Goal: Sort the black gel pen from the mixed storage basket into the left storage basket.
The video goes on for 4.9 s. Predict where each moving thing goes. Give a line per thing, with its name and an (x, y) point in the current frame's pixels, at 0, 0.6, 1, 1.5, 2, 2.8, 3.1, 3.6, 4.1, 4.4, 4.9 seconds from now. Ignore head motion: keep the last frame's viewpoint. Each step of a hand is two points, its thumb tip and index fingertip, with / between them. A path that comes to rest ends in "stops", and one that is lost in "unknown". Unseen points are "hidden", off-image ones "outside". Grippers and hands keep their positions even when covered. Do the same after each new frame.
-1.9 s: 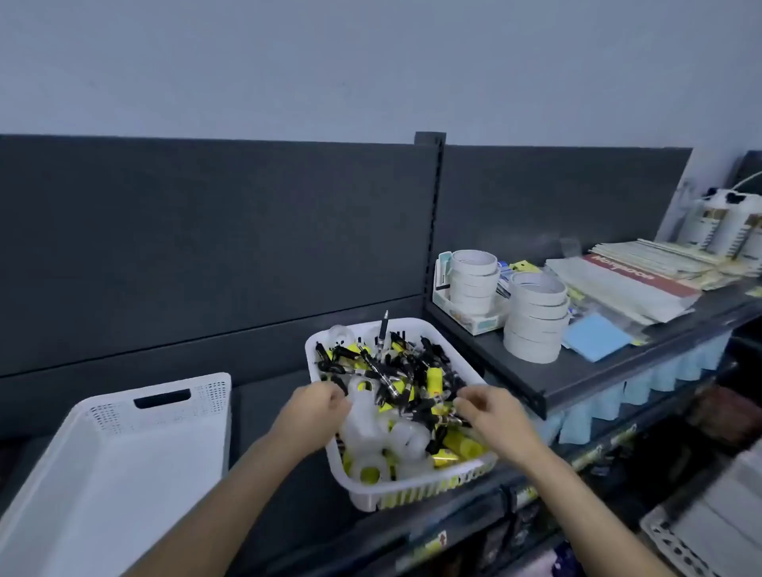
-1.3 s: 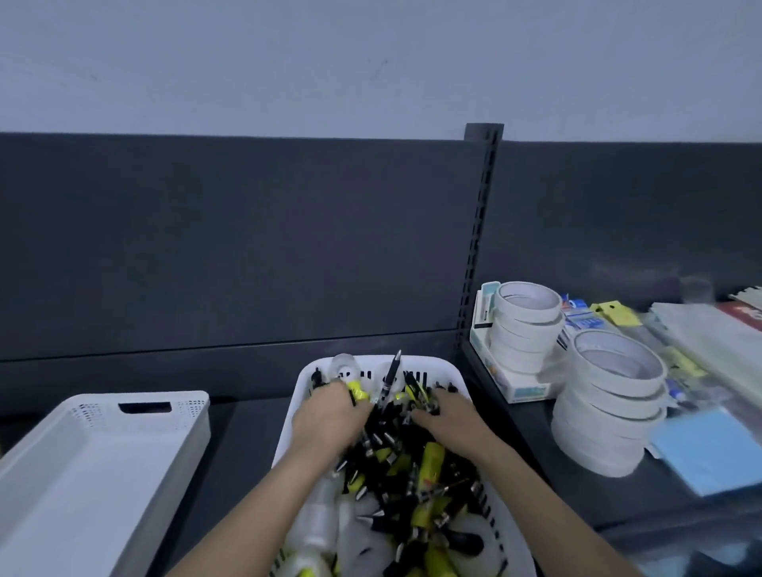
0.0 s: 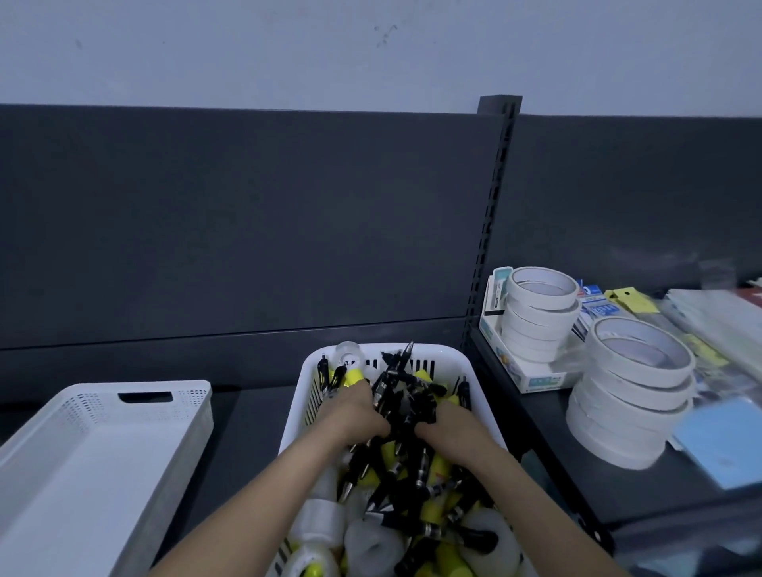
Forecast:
bunch of black gel pens: (383, 390) (331, 389) (269, 383) outside outside outside stops
bunch of black gel pens: (418, 408) (409, 403) (369, 363) (65, 426) outside outside stops
bunch of black gel pens: hidden hidden hidden hidden hidden hidden hidden hidden hidden (418, 489) (433, 490)
left hand: (385, 426)/(371, 411) (350, 410)/(334, 406) (288, 390)/(279, 388) outside outside outside (84, 434)/(113, 394) (356, 439)/(359, 444) (409, 425)/(391, 415) (380, 432)/(372, 426) (411, 410)/(390, 409)
right hand: (414, 425)/(437, 429) (401, 416)/(405, 418) (345, 346)/(359, 358) (32, 394)/(31, 408) outside outside/(34, 427) (155, 453)/(200, 418) (453, 496)/(461, 448) (440, 458)/(428, 441) (437, 485)/(411, 450) (455, 471)/(430, 438)

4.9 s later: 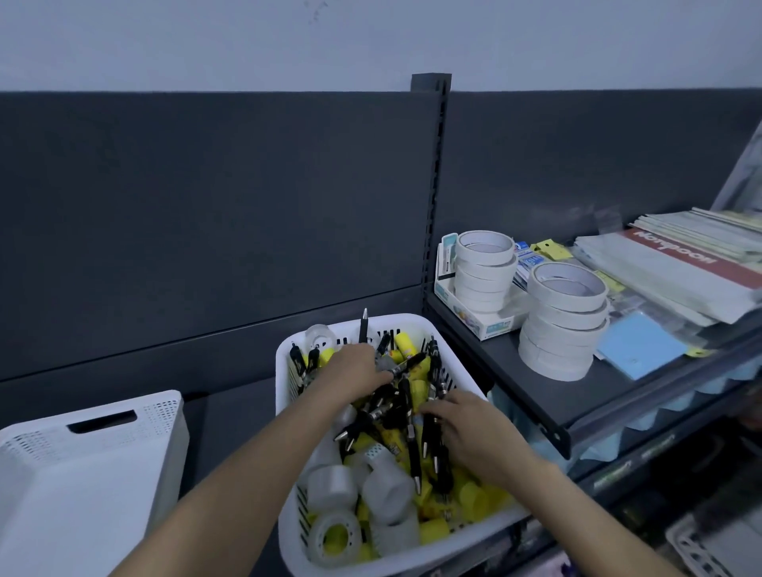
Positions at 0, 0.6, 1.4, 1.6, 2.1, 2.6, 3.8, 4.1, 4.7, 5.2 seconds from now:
bunch of black gel pens: (393, 369) (381, 389) (377, 360) (362, 356) (135, 381) outside outside outside hidden hidden
bunch of black gel pens: (426, 434) (406, 413) (449, 405) (442, 399) (294, 406) outside outside outside hidden hidden
left hand: (391, 374)/(372, 376) (377, 400)/(355, 408) (366, 375)/(353, 379) (350, 381)/(340, 380) (126, 430)/(115, 439) outside outside (51, 495)/(75, 439) (311, 420)/(312, 410) (338, 379)/(329, 385)
right hand: (441, 414)/(414, 393) (413, 423)/(417, 427) (439, 398)/(437, 403) (429, 397)/(423, 396) (266, 409)/(261, 409) outside outside (157, 499)/(194, 436) (449, 424)/(447, 414) (393, 406)/(414, 413)

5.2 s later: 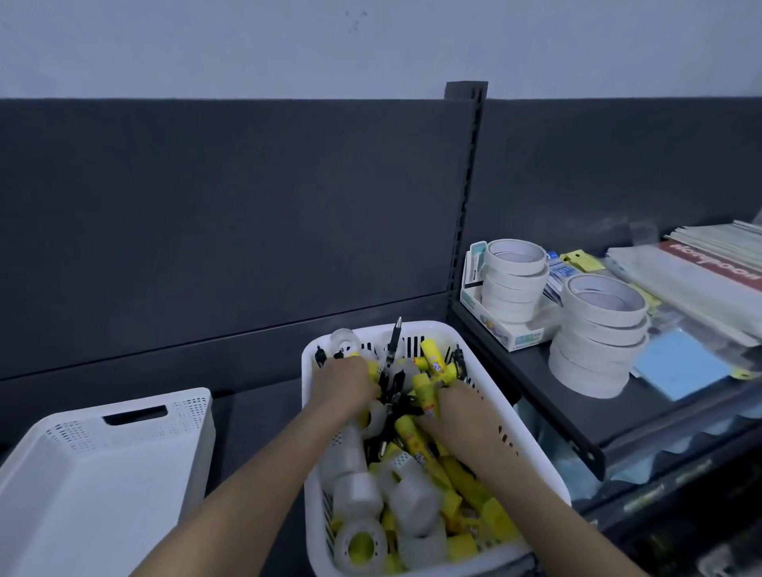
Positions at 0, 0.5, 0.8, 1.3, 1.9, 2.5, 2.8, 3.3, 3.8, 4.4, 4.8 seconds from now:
pair of yellow glue sticks: hidden (366, 360) (379, 364) (391, 356) (127, 435) (67, 497) (65, 518) stops
pair of yellow glue sticks: hidden (399, 410) (431, 393) (444, 395) (286, 408) (137, 485) (129, 491) stops
left hand: (363, 383)/(355, 389) (375, 363)/(352, 367) (390, 368)/(369, 353) (400, 362)/(398, 348) (160, 414)/(145, 398) (60, 491)/(64, 467) (62, 463)/(75, 429) (241, 430)/(251, 399) (437, 490)/(423, 428) (367, 409)/(368, 359) (416, 486)/(432, 452)
right hand: (418, 414)/(440, 423) (405, 421)/(421, 423) (427, 384)/(438, 397) (436, 377)/(433, 378) (269, 392)/(274, 400) (117, 474)/(100, 480) (126, 456)/(144, 432) (336, 440)/(346, 417) (477, 483)/(499, 487) (421, 491)/(443, 465) (485, 461)/(467, 446)

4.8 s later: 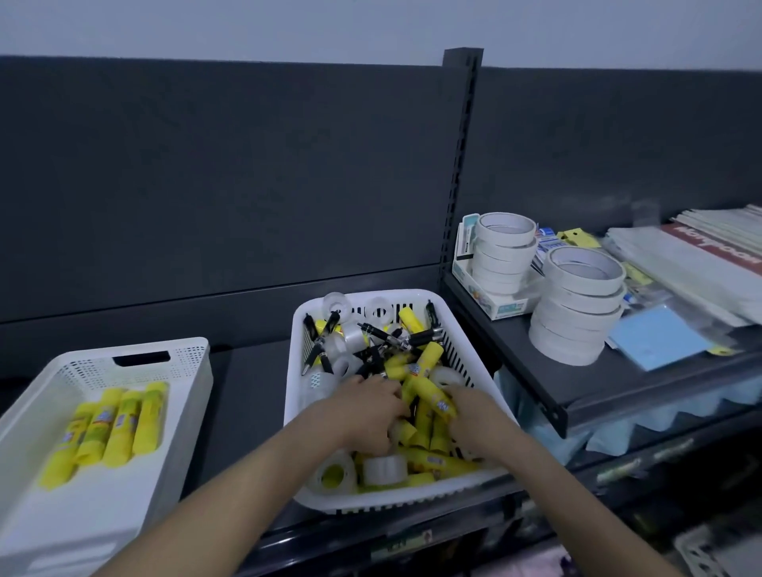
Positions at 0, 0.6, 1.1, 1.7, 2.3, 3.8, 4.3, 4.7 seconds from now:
bunch of yellow glue sticks: (402, 431) (403, 419) (417, 365) (406, 358) (47, 410) (84, 450) stops
bunch of yellow glue sticks: (431, 397) (419, 410) (471, 377) (470, 375) (186, 378) (154, 414) stops
bunch of yellow glue sticks: hidden hidden hidden hidden hidden hidden (423, 423) (425, 374)
left hand: (389, 433)/(409, 406) (400, 426)/(390, 420) (444, 414)/(423, 390) (425, 368)/(412, 358) (83, 414)/(77, 391) (355, 402)/(353, 411) (374, 427)/(366, 402) (373, 420)/(368, 402)
right hand: (457, 416)/(443, 403) (431, 426)/(434, 399) (464, 393)/(467, 384) (460, 390)/(450, 371) (172, 401)/(165, 376) (427, 463)/(450, 460) (431, 431)/(447, 429) (408, 375)/(420, 385)

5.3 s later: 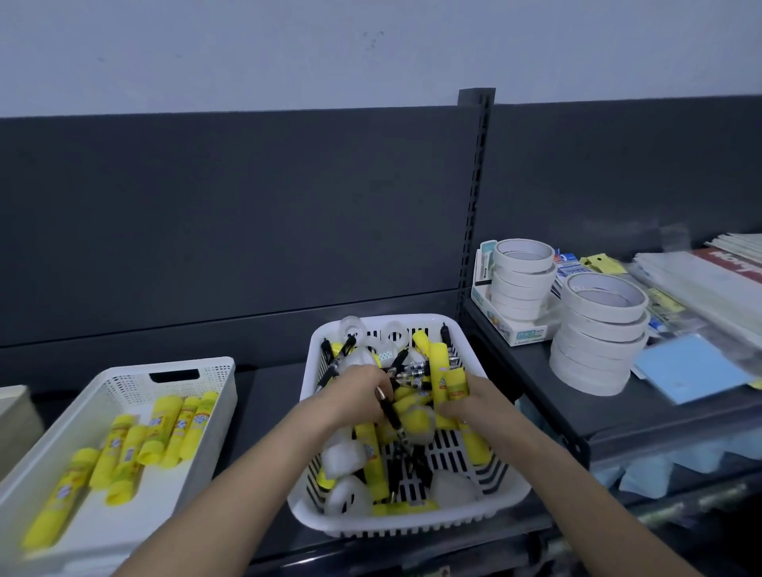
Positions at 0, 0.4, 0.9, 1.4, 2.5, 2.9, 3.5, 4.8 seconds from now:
yellow glue stick: hidden hidden (381, 476) (386, 409) (81, 473) hidden hidden hidden
bunch of yellow glue sticks: (450, 393) (415, 416) (429, 419) (454, 394) (125, 455) hidden hidden hidden
bunch of black gel pens: hidden hidden hidden hidden hidden hidden (426, 366) (453, 356)
left hand: (378, 409)/(388, 398) (360, 398)/(351, 398) (369, 415)/(370, 418) (392, 397)/(391, 378) (77, 457)/(89, 446) (194, 402)/(207, 370) (350, 378)/(345, 378) (385, 377)/(391, 382)
right hand: (437, 412)/(436, 402) (416, 429)/(428, 435) (428, 432)/(444, 437) (434, 398)/(431, 393) (107, 465)/(127, 451) (273, 409)/(301, 384) (448, 391)/(452, 393) (458, 371)/(457, 375)

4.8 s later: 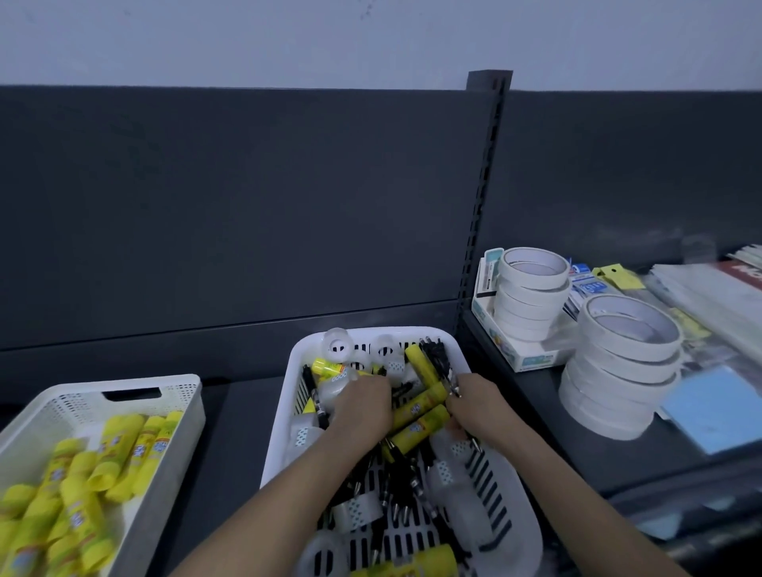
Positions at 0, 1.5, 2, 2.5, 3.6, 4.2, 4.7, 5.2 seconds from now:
bunch of black gel pens: (395, 393) outside outside outside hidden hidden hidden hidden
bunch of black gel pens: (450, 383) outside outside outside hidden hidden hidden hidden
few black gel pens: hidden hidden hidden hidden (308, 391) (343, 356) (386, 383) (385, 393)
few black gel pens: hidden hidden hidden hidden (406, 475) (433, 404) (435, 385) (434, 367)
left hand: (372, 403)/(378, 409) outside outside outside (307, 422)/(310, 426) (338, 388)/(344, 378) (374, 396)/(366, 406) (383, 415)/(371, 411)
right hand: (455, 399)/(454, 406) outside outside outside (406, 475)/(418, 470) (417, 383)/(430, 398) (454, 410)/(427, 391) (432, 398)/(433, 376)

